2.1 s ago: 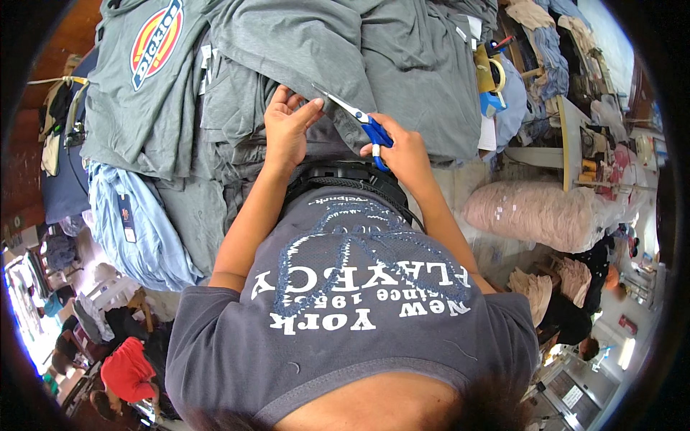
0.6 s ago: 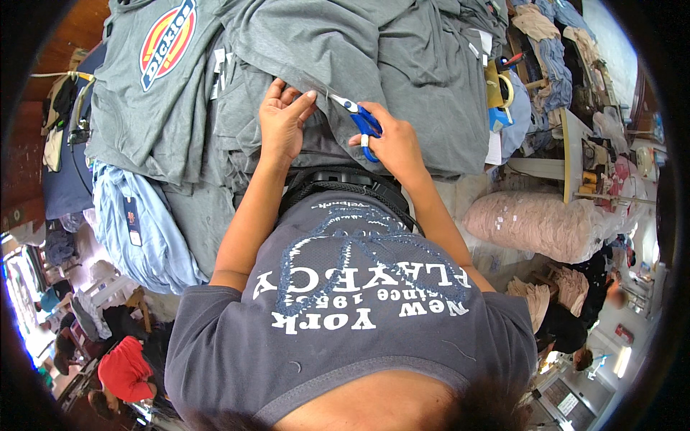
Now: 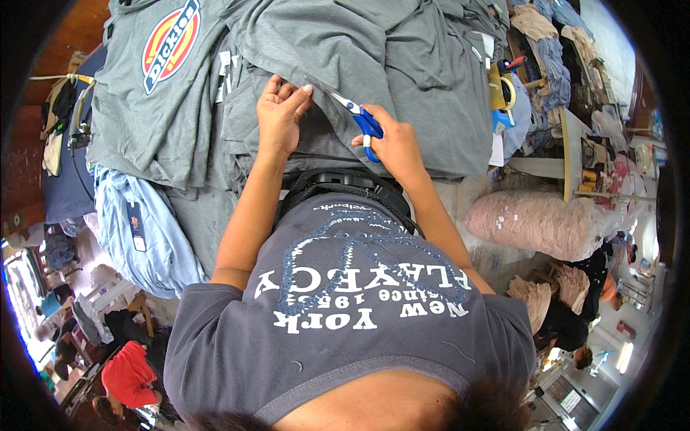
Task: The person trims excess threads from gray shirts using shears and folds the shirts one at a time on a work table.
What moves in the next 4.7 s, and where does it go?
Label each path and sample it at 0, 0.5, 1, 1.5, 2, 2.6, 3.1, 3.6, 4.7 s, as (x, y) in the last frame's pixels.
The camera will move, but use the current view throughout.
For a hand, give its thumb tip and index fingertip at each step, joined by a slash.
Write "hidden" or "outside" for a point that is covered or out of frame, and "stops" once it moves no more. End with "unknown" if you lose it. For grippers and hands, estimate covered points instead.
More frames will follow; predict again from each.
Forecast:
blue-handled scissors: (358, 112) (349, 103) (342, 98) (335, 92) (333, 92) (335, 95) (326, 87) (439, 94) hidden
gray Dickies T-shirt: (329, 48) (324, 47) (319, 44) (318, 43) (315, 41) (316, 43) (318, 44) (322, 49) (361, 52)
left hand: (311, 89)/(286, 71) (305, 87)/(281, 68) (306, 87)/(288, 66) (295, 78)/(279, 62) (295, 79)/(282, 61) (296, 80)/(282, 61) (298, 82)/(282, 62) (264, 62)/(264, 57) (429, 120)/(427, 111)
right hand: (355, 139)/(368, 111) (346, 133)/(359, 102) (338, 126)/(353, 96) (328, 124)/(347, 93) (327, 126)/(346, 90) (330, 122)/(343, 97) (323, 117)/(337, 87) (437, 103)/(444, 76) (430, 95)/(432, 72)

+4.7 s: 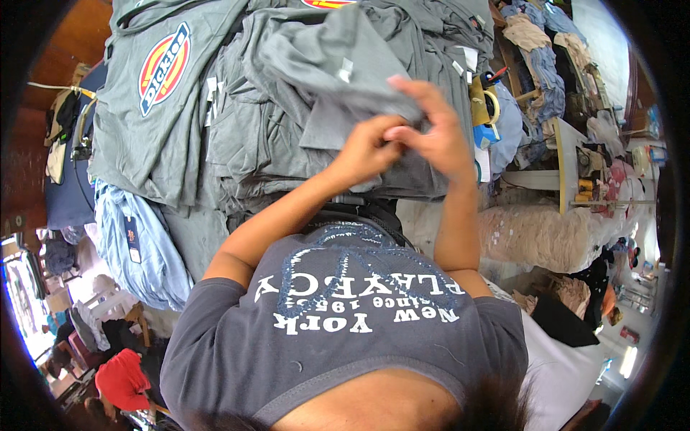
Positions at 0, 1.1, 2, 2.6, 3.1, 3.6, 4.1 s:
gray Dickies T-shirt: (334, 75) (379, 147) (300, 195) (373, 178) (393, 145) (353, 98) (362, 106)
left hand: (404, 140)/(402, 131) (363, 183)/(367, 164) (283, 163)/(293, 138) (269, 174)/(285, 160) (203, 159)/(188, 78) unknown
right hand: (401, 115)/(404, 92) (391, 178)/(397, 165) (380, 207)/(376, 191) (432, 160)/(412, 151) (513, 158)/(519, 125) outside (447, 169)/(449, 165)

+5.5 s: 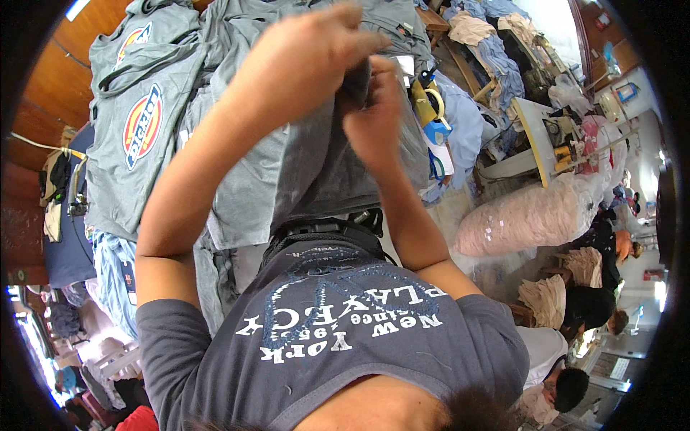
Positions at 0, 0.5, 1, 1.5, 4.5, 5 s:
gray Dickies T-shirt: (296, 151) (250, 69) (286, 52) (260, 136) (282, 139) (295, 142)
right hand: (337, 94)/(350, 75) (375, 124)/(370, 115) (558, 14)/(544, 2) (335, 211)/(335, 195) (441, 150)/(440, 138) (444, 142)/(437, 138)

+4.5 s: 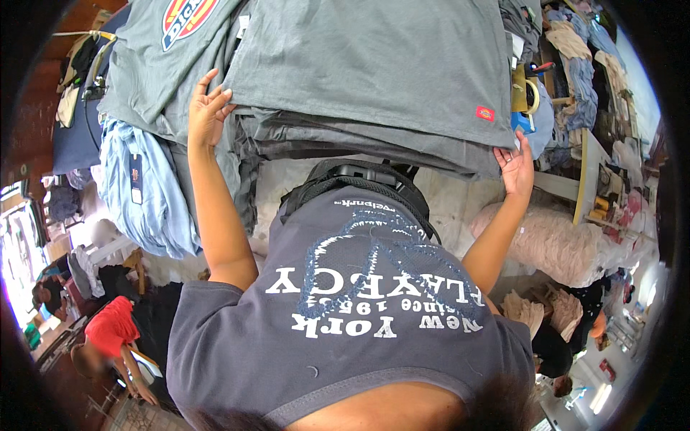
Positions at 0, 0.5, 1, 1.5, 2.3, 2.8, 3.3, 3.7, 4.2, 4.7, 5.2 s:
gray Dickies T-shirt: (367, 59) (378, 67) (375, 67) (367, 91) (366, 87) (377, 109) (373, 119) (383, 135) (394, 180) (403, 172) (389, 136)
left hand: (230, 93)/(218, 71) (223, 92)/(218, 66) (227, 40)/(217, 24) (244, 180)/(237, 169) (254, 96)/(243, 83) (242, 122)/(235, 126) (327, 35)/(308, 22) (294, 74)/(301, 70) (303, 149)/(326, 155) (282, 158)/(299, 160) (217, 24)/(276, 10)
right hand: (517, 145)/(519, 132) (521, 139)/(515, 130) (508, 108)/(513, 96) (448, 203)/(451, 195) (475, 133)/(483, 123) (508, 172)/(513, 167) (451, 50)/(468, 47) (498, 136)/(485, 128) (520, 194)/(499, 185) (523, 184)/(505, 176) (567, 116)/(544, 90)

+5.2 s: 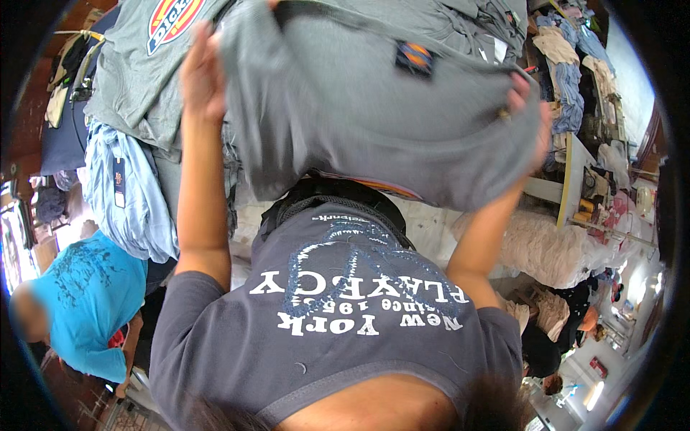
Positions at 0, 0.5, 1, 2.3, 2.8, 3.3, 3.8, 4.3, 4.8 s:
gray Dickies T-shirt: (367, 140) (364, 118) (363, 114) (362, 119) (360, 117) (359, 114) (357, 121) (352, 127) (354, 127)
left hand: (198, 27)/(257, 12) (283, 6)/(291, 8) (275, 3)/(284, 3) (273, 156)/(255, 146) (282, 172)/(271, 152) (278, 169)/(270, 158) (216, 168)/(202, 169) (208, 143)/(202, 136) (276, 43)/(256, 27)
right hand: (552, 122)/(528, 95) (487, 52)/(454, 44) (486, 53)/(451, 44) (429, 193)/(437, 189) (417, 202)/(425, 195) (412, 194)/(421, 185) (442, 203)/(446, 194) (470, 180)/(472, 174) (468, 71)/(469, 81)

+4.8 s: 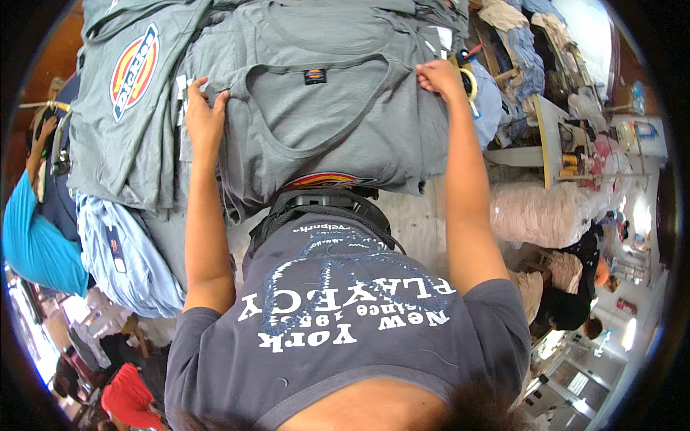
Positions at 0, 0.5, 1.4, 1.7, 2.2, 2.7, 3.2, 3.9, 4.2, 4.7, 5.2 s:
gray Dickies T-shirt: (321, 151) (320, 151) (311, 164) (332, 191) (321, 129) (318, 125) (320, 128) (320, 126) (318, 128) (317, 132) (312, 128)
left hand: (228, 92)/(205, 81) (216, 96)/(198, 87) (185, 152)/(204, 143) (184, 227)/(203, 213) (198, 38)/(210, 36) (206, 28)/(227, 32) (231, 198)/(223, 191) (185, 193)/(184, 189) (192, 189)/(189, 194) (186, 192)/(179, 193) (273, 129)/(269, 100)
right hand: (414, 66)/(417, 75) (420, 74)/(418, 75) (425, 111)/(402, 119) (498, 146)/(472, 143) (435, 23)/(409, 26) (418, 18)/(389, 25) (450, 165)/(444, 159) (437, 185)/(436, 165) (431, 182)/(433, 170) (451, 175)/(455, 176) (347, 137)/(347, 108)

